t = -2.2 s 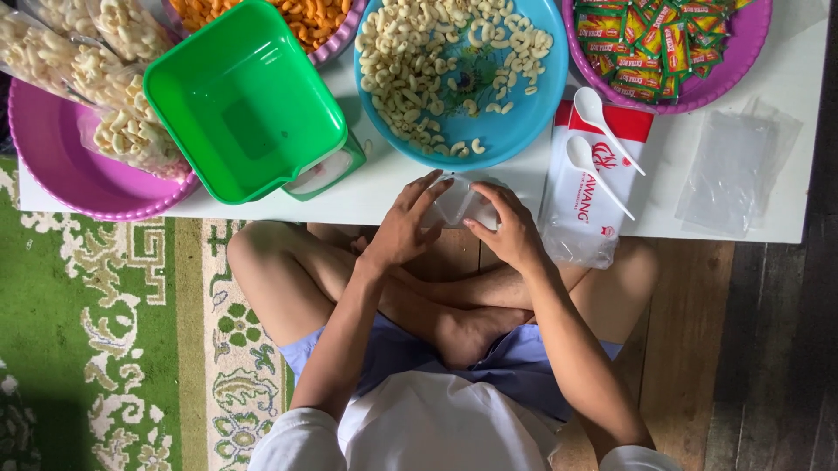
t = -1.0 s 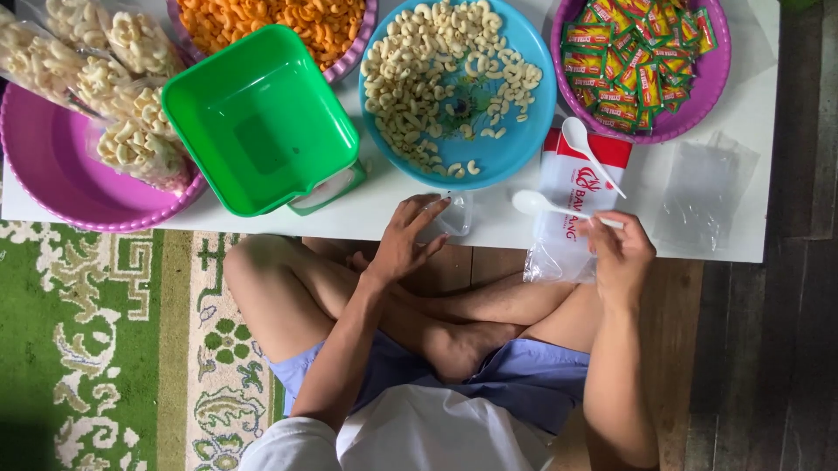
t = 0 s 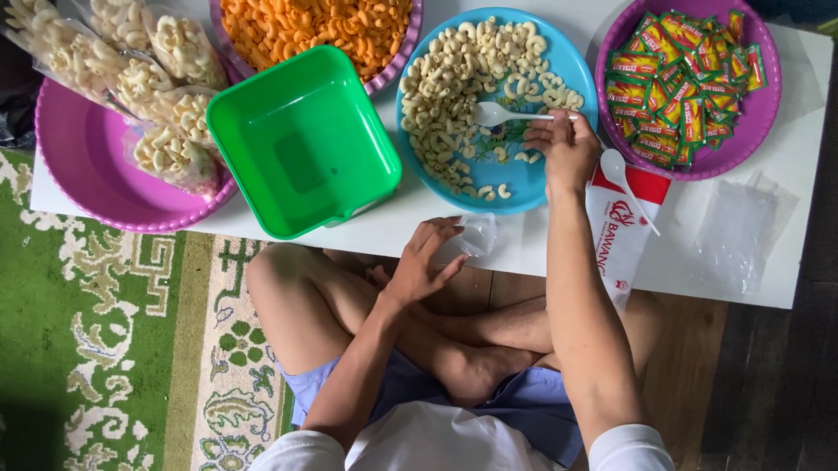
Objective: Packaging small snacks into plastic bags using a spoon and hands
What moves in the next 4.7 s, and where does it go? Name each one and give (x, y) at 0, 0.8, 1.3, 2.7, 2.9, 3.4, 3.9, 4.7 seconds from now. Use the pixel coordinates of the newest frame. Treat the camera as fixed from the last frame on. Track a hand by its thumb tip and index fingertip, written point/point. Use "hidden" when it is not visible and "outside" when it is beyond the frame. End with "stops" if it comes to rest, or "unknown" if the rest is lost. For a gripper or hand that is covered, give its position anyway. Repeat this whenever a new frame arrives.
small clear plastic bag: (477, 235) (480, 236) (469, 234) (459, 234) stops
white plastic spoon: (516, 116) (498, 118) (525, 141) (540, 69) (452, 69) (506, 121) (442, 120) (549, 125)
left hand: (467, 256)/(465, 227) (470, 256)/(488, 239) (463, 251)/(465, 235) (459, 254)/(452, 221) stops
right hand: (564, 115)/(553, 112) (551, 116)/(538, 113) (588, 139)/(573, 135) (576, 94)/(564, 77) (475, 89)/(458, 74) (528, 152)/(515, 140) (471, 153)/(457, 145) (594, 138)/(581, 126)

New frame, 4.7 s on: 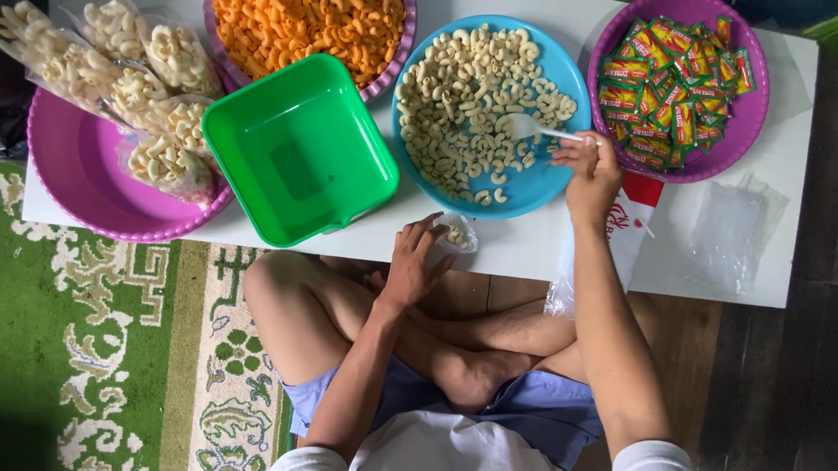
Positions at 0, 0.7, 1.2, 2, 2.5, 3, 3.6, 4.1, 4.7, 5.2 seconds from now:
white plastic spoon: (542, 130) (514, 162) (481, 224) (524, 172) (500, 181) (505, 186) (472, 230) (556, 186) (512, 192) (503, 210)
left hand: (454, 254)/(450, 228) (456, 255)/(446, 227) (453, 255)/(442, 229) (458, 259)/(439, 230) (455, 257)/(441, 227) (453, 254)/(439, 225) (452, 253)/(436, 218) stops
right hand: (586, 142)/(573, 131) (575, 158)/(557, 157) (538, 214)/(520, 212) (579, 175)/(562, 174) (548, 176)/(531, 178) (567, 178)/(549, 178) (517, 232)/(498, 230) (595, 182)/(578, 182) (567, 186)/(552, 186) (566, 193)/(550, 195)

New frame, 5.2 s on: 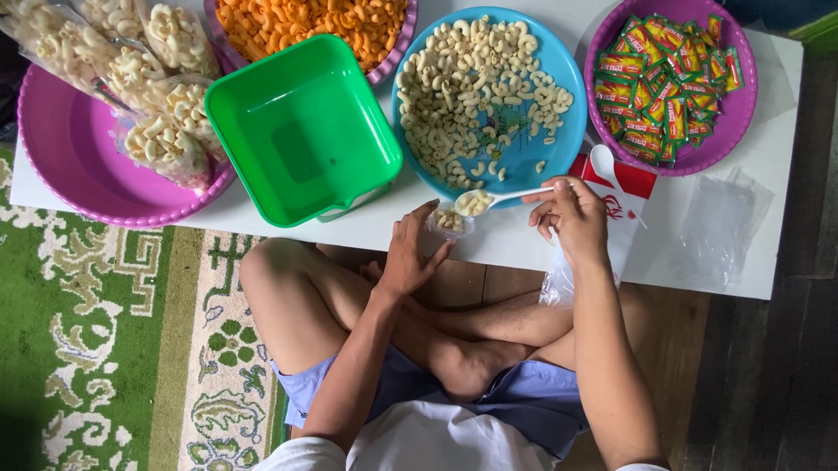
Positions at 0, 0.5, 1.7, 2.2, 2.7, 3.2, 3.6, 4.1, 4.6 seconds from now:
white plastic spoon: (501, 198) (468, 224) (533, 177) (493, 183) (500, 209) (465, 219) (492, 225) (483, 223) (495, 157)
right hand: (565, 181)/(549, 183) (495, 225)/(483, 223) (576, 179)/(559, 179) (545, 180)/(529, 181) (563, 199)/(546, 200) (486, 211)/(481, 215) (540, 222)/(524, 224) (534, 218)/(518, 220) (540, 162)/(526, 160)

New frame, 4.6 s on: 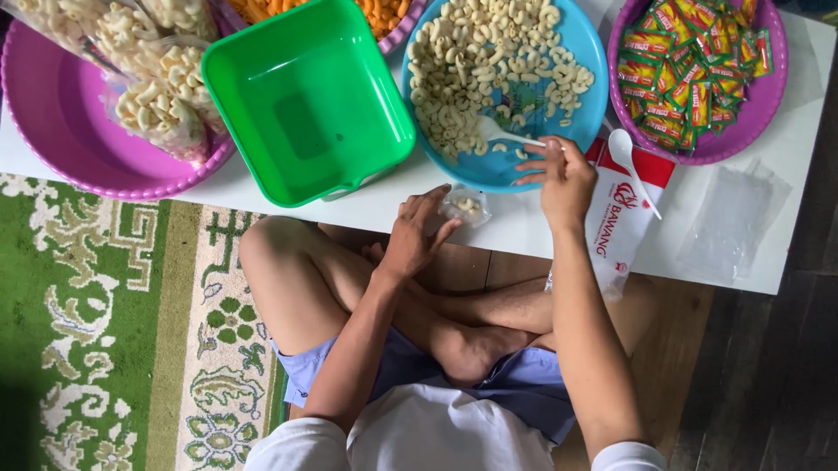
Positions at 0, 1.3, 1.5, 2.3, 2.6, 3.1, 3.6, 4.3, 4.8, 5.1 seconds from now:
white plastic spoon: (508, 136) (494, 205) (481, 210) (518, 152) (493, 155) (514, 161) (506, 204) (505, 204) (554, 183) (616, 202)
right hand: (556, 142)/(541, 140) (548, 201)/(530, 199) (525, 223)/(508, 213) (562, 159)/(547, 156) (538, 155)/(521, 154) (576, 162)/(559, 161) (560, 196)/(543, 195) (542, 200)/(527, 199) (610, 193)/(594, 185) (647, 238)/(645, 230)

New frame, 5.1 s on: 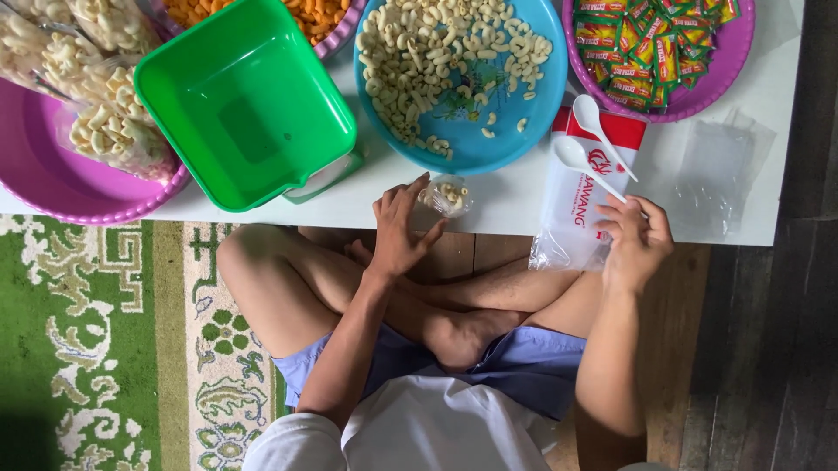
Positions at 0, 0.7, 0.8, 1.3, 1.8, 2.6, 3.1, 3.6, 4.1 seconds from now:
small clear plastic bag: (445, 198) (453, 206) (447, 208) (445, 204) (455, 211) (449, 220) (457, 203) (463, 204) (464, 206)
white plastic spoon: (588, 169) (603, 177) stops
left hand: (447, 221)/(430, 176) (448, 226)/(440, 184) (442, 227)/(437, 187) (431, 220)/(425, 193) (440, 230)/(446, 190) (439, 206)/(441, 205) (431, 229)/(439, 196) (439, 219)/(443, 188) (446, 226)/(449, 181)
right hand: (635, 204)/(632, 196) (475, 205)/(472, 211) (470, 203)/(465, 207) (485, 198)/(476, 197) (457, 224)/(467, 198) (437, 231)/(446, 203) (446, 228)/(464, 184) (451, 221)/(468, 185) (454, 223)/(471, 217)

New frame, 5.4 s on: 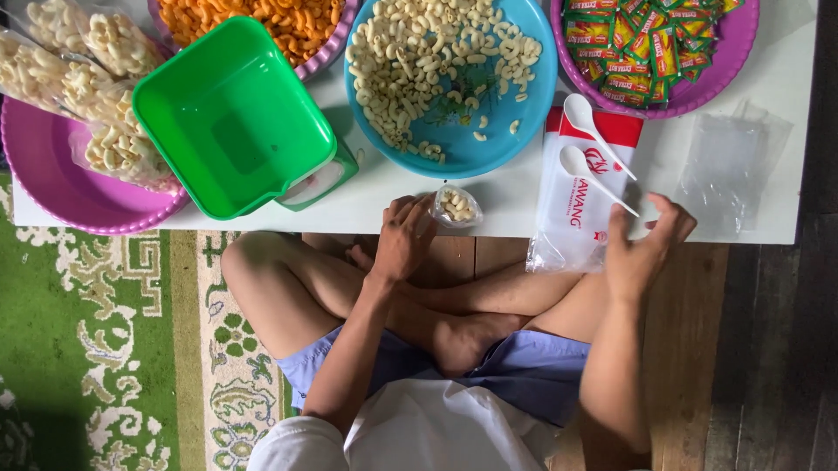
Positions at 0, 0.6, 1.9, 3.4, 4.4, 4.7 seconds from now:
small clear plastic bag: (456, 207) (452, 197) (443, 187) stops
white plastic spoon: (593, 179) (606, 176) (507, 24) (442, 185) (472, 53) (461, 54)
left hand: (433, 226)/(432, 196) (432, 216)/(427, 190) (424, 199)/(418, 198) (452, 214)/(430, 175) stops
right hand: (616, 211)/(648, 195) (622, 222)/(630, 219) (544, 18)/(534, 24) (478, 197)/(462, 192) (519, 54)/(506, 52) (510, 54)/(494, 52)

